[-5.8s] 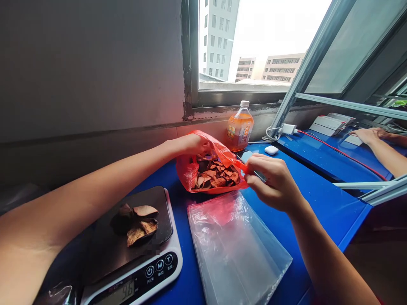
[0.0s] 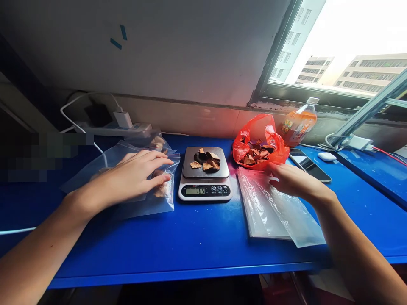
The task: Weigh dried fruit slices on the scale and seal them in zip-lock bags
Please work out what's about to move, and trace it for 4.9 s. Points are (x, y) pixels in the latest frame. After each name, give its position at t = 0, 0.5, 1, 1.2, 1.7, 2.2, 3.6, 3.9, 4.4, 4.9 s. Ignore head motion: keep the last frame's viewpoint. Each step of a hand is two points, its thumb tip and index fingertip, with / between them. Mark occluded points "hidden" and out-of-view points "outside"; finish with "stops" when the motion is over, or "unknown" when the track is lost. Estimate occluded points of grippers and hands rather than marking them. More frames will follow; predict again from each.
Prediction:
clear zip-lock bag: hidden hidden hidden (288, 208) (285, 213) hidden (161, 277) (153, 271) (154, 277) (154, 262)
bunch of dried fruit slices: (207, 160) (207, 160) (207, 160) (207, 160) (207, 160) (207, 160) (207, 160) (207, 160) (203, 156) (202, 146)
left hand: (171, 175)/(173, 164) (175, 181)/(177, 169) (175, 182)/(178, 174) (174, 183)/(178, 174) (174, 184)/(180, 172) (181, 184)/(194, 177) (170, 216)/(157, 227) (166, 210)/(165, 217) (172, 203)/(174, 210) (176, 187)/(178, 190)

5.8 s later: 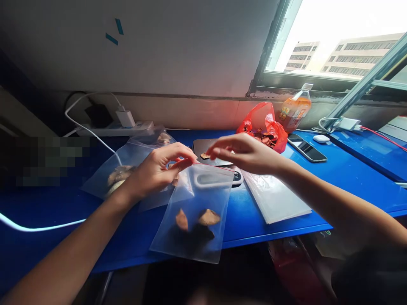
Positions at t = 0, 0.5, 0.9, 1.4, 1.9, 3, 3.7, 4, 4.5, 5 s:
red plastic bag of dried fruit: (263, 131) (263, 131) (263, 131) (263, 131) (263, 131) (263, 131) (270, 134) (262, 131) (253, 135) (253, 135)
clear zip-lock bag: (195, 212) (194, 211) (192, 209) (196, 218) (182, 214) (120, 142) (142, 166) (146, 171) stops
bunch of dried fruit slices: (196, 229) (193, 230) (188, 229) (191, 236) (181, 231) (124, 168) hidden hidden hidden hidden
small tan dried fruit slice: (205, 156) (211, 148) (194, 189) (198, 215) (189, 212) hidden hidden hidden hidden hidden
left hand: (194, 165)/(195, 166) (190, 162)/(192, 164) (187, 162)/(190, 163) (189, 166)/(192, 155) (189, 157)/(188, 163) (92, 99)/(94, 93) (169, 159)/(171, 154) (168, 159)/(170, 155) (169, 163)/(170, 157) (170, 164)/(171, 158)
right hand: (209, 153)/(208, 160) (208, 155)/(205, 145) (198, 161)/(200, 161) (186, 170)/(190, 153) (190, 164)/(188, 145) (258, 131)/(255, 127) (281, 133)/(279, 122) (263, 129)/(263, 129) unknown

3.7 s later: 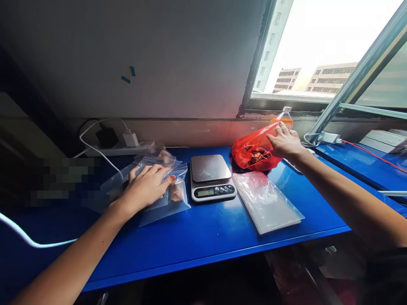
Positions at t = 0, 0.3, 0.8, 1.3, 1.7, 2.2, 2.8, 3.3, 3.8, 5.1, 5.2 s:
red plastic bag of dried fruit: (256, 151) (248, 149) (241, 153) (241, 153) (241, 153) (241, 153) (248, 152) (249, 152) (253, 152) stops
curled brown dried fruit slice: hidden hidden hidden hidden (238, 152) (213, 167) stops
left hand: (170, 175)/(172, 171) (169, 175)/(171, 172) (170, 179)/(171, 173) (170, 179)/(172, 174) (171, 180)/(172, 175) (171, 179)/(172, 172) (168, 173)/(173, 167) (163, 168)/(167, 169) (168, 171)/(170, 173) (176, 180)/(179, 179) (176, 177)/(179, 176)
right hand: (270, 149)/(268, 139) (254, 145)/(254, 145) unknown

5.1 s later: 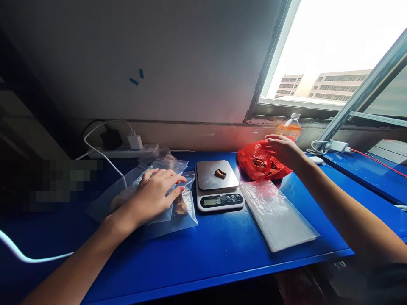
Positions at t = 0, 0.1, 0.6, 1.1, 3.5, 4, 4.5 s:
long dark dried fruit slice: hidden hidden hidden (290, 157) (215, 168) stops
left hand: (183, 187)/(185, 186) (184, 184)/(186, 183) (186, 186)/(188, 184) (188, 189)/(190, 187) (185, 197)/(191, 192) unknown
right hand: (268, 145)/(267, 142) (272, 149)/(269, 144) (266, 152)/(264, 154) (302, 160)/(299, 155) (268, 161)/(266, 162) (256, 164)/(254, 164) (256, 159)/(256, 162)

